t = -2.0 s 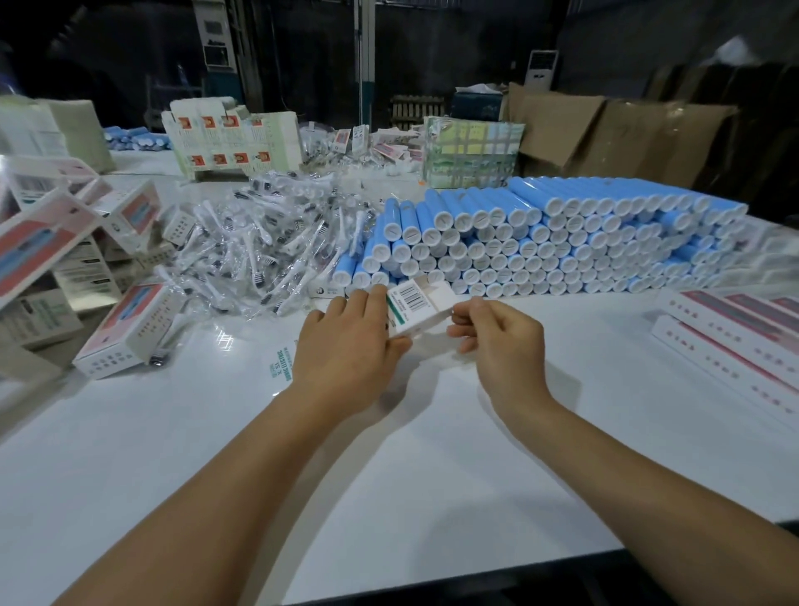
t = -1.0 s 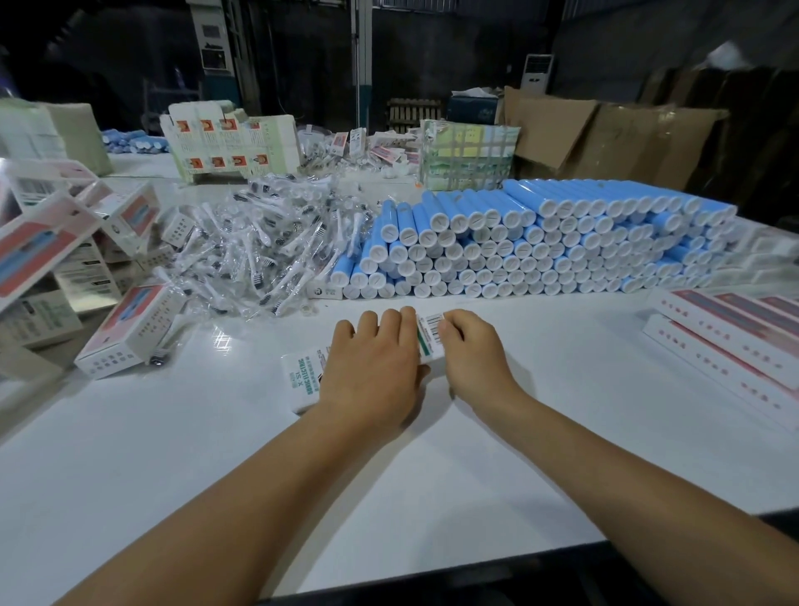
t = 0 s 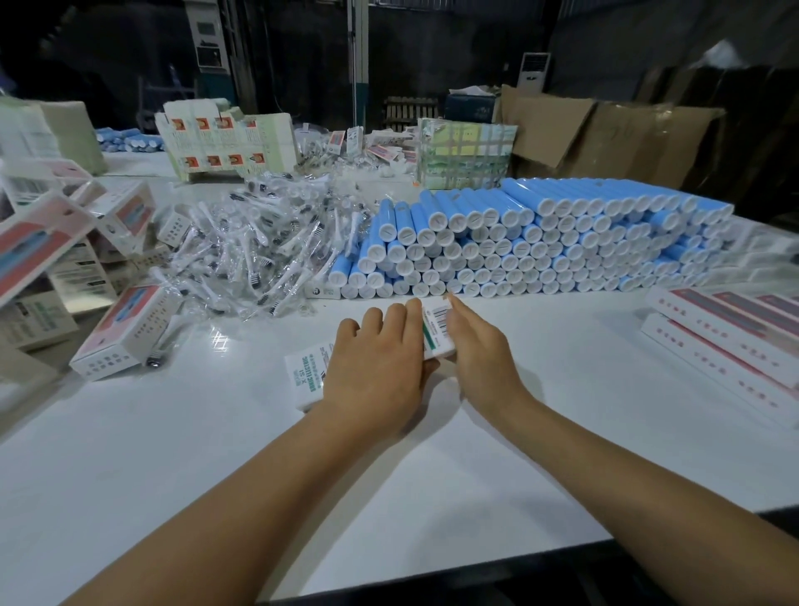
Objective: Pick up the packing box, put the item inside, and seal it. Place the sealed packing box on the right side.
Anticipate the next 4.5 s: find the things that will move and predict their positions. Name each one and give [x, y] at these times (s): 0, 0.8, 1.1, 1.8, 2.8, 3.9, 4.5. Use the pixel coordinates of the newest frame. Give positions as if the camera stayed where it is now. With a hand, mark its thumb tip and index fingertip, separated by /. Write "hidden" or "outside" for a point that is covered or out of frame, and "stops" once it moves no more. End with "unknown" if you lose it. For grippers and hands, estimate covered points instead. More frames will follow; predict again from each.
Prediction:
white and pink toothbrush box: [372, 351] [376, 346] [369, 349] [360, 340] [457, 271] outside hidden
left hand: [433, 351]/[407, 288] [417, 362]/[393, 302] [420, 363]/[396, 299] [423, 328]/[394, 270] [354, 292]/[388, 311] [419, 353]/[431, 356] [429, 359]/[427, 377]
right hand: [444, 308]/[428, 300] [456, 317]/[436, 288] [451, 319]/[444, 284] [442, 312]/[427, 292] [446, 316]/[446, 270] [606, 236]/[586, 234] [441, 372]/[429, 376]

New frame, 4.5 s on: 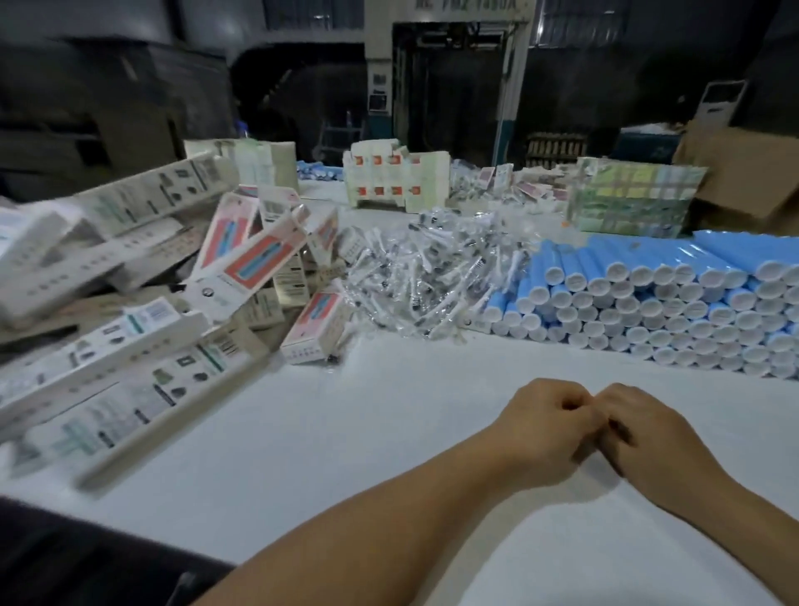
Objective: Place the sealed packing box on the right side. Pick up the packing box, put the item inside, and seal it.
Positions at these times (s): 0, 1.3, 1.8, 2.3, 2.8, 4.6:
white and pink toothbrush box: [250, 265] [439, 304] [529, 375] [573, 375] [546, 406] [535, 396]
left hand: [603, 423]/[597, 442] [454, 298]/[457, 281] [552, 377]/[555, 344] [541, 337]/[505, 269] [617, 455]/[589, 367] [595, 414]/[555, 354]
right hand: [604, 438]/[592, 440] [591, 411]/[577, 421] [584, 408]/[576, 385] [637, 384]/[624, 377] [625, 402]/[610, 404] [677, 370]/[654, 390]

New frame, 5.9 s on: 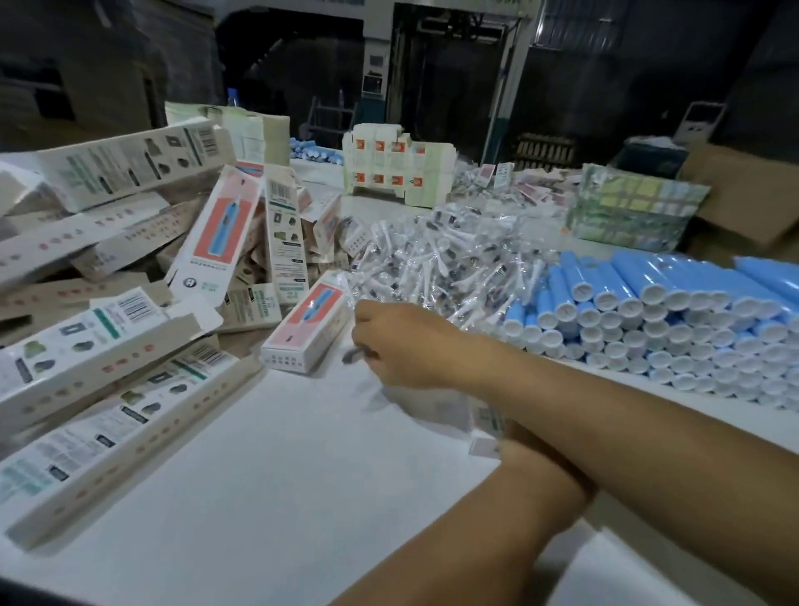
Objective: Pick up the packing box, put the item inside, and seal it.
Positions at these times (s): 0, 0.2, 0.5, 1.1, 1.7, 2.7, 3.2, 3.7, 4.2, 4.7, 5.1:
white and pink toothbrush box: [555, 426] [553, 426] [567, 420] [573, 419] [552, 402] [557, 427] [566, 415] [571, 424] [580, 426] [575, 423] [573, 429]
plastic-wrapped brush head: [355, 354] [559, 285] [757, 398] hidden hidden hidden hidden hidden hidden hidden hidden
right hand: [366, 342]/[362, 345] [542, 288]/[568, 186] [761, 391]/[778, 369] [671, 391]/[661, 395] [674, 411]/[660, 424] [655, 411]/[649, 421] [701, 383]/[649, 389] [666, 408]/[650, 381] [675, 402]/[644, 402] [680, 408]/[654, 390] [670, 417]/[645, 391]

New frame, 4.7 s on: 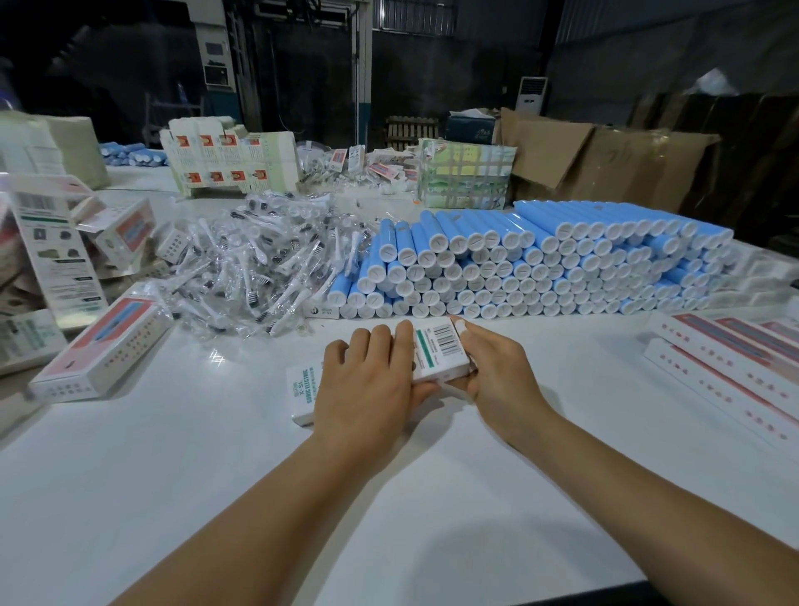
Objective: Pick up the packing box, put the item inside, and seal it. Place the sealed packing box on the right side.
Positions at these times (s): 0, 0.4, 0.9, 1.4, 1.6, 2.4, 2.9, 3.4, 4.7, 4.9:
white and pink toothbrush box: [380, 369] [383, 375] [380, 378] [365, 372] [365, 373] [365, 361] [476, 276] outside hidden hidden
left hand: [430, 377]/[389, 329] [429, 390]/[395, 335] [447, 379]/[399, 336] [422, 373]/[384, 323] [424, 375]/[385, 328] [318, 314]/[366, 327] [347, 308]/[385, 328] [348, 332]/[375, 335] [236, 288]/[235, 294] [153, 324]/[110, 325]
right hand: [458, 333]/[435, 323] [455, 343]/[438, 327] [454, 346]/[447, 320] [442, 343]/[424, 335] [446, 346]/[429, 346] [383, 384]/[384, 339] [507, 310]/[501, 264] outside [447, 377]/[432, 377] [445, 377]/[427, 375]

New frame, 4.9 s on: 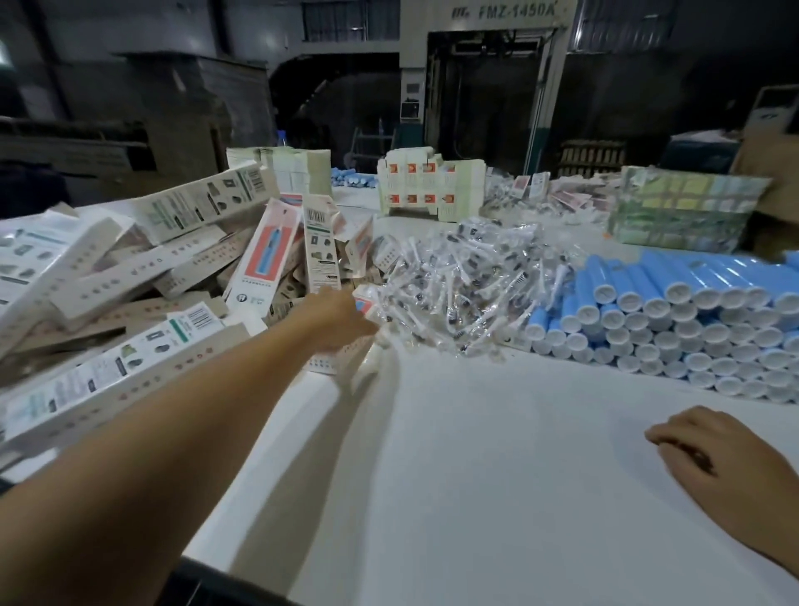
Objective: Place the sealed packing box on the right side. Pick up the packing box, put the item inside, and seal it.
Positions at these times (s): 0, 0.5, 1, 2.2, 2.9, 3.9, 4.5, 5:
white and pink toothbrush box: [343, 327] [338, 309] [595, 409] [584, 429] [585, 425] [574, 422] [574, 418] [574, 414]
blue toothbrush handle: hidden hidden hidden [671, 275] [713, 250] hidden hidden hidden
plastic-wrapped brush head: hidden hidden [397, 357] [397, 357] [397, 357] [397, 357] [528, 341] [681, 323]
left hand: [376, 324]/[347, 318] [363, 314]/[343, 307] [562, 394]/[615, 398] [643, 451]/[616, 393] [639, 446]/[611, 388] [624, 439]/[597, 379] unknown
right hand: [665, 454]/[644, 445] [662, 453]/[646, 449] [732, 391]/[688, 397] [694, 237]/[691, 252] [697, 241]/[790, 153] [736, 363]/[719, 366] [371, 351]/[363, 352] [721, 294]/[736, 276]

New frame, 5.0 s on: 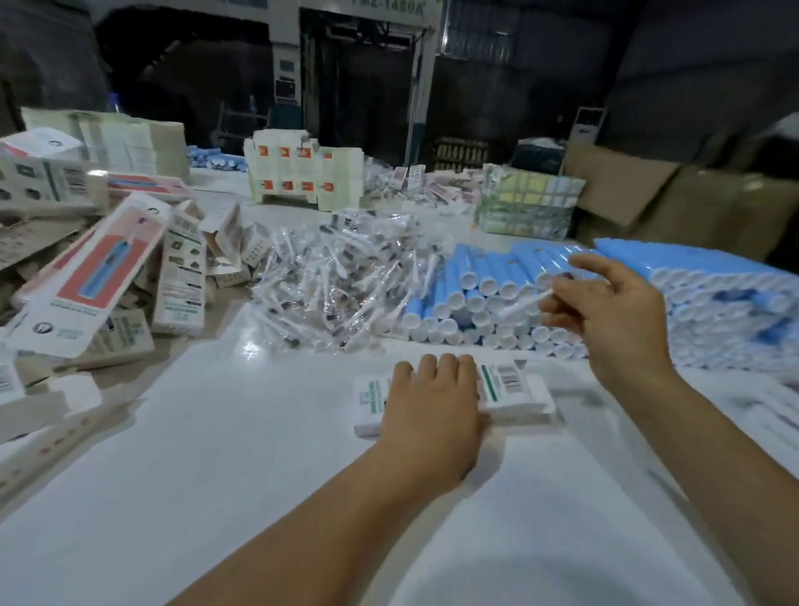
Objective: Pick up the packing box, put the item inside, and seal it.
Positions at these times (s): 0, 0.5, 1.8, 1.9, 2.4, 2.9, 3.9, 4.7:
white and pink toothbrush box: [447, 397] [456, 396] [454, 401] [458, 405] [467, 396] [469, 400] [471, 402] [498, 341]
left hand: [484, 405]/[463, 352] [502, 408]/[476, 349] [493, 434]/[467, 376] [496, 433]/[470, 376] [522, 396]/[484, 333] [532, 417]/[487, 354] [519, 430]/[487, 363] [523, 333]/[516, 324]
right hand: [553, 277]/[563, 261] [546, 355]/[554, 367] [529, 384]/[532, 386] [532, 384]/[532, 386] [561, 354]/[519, 358] [543, 372]/[535, 354] [561, 377]/[558, 344] [554, 378]/[551, 337]

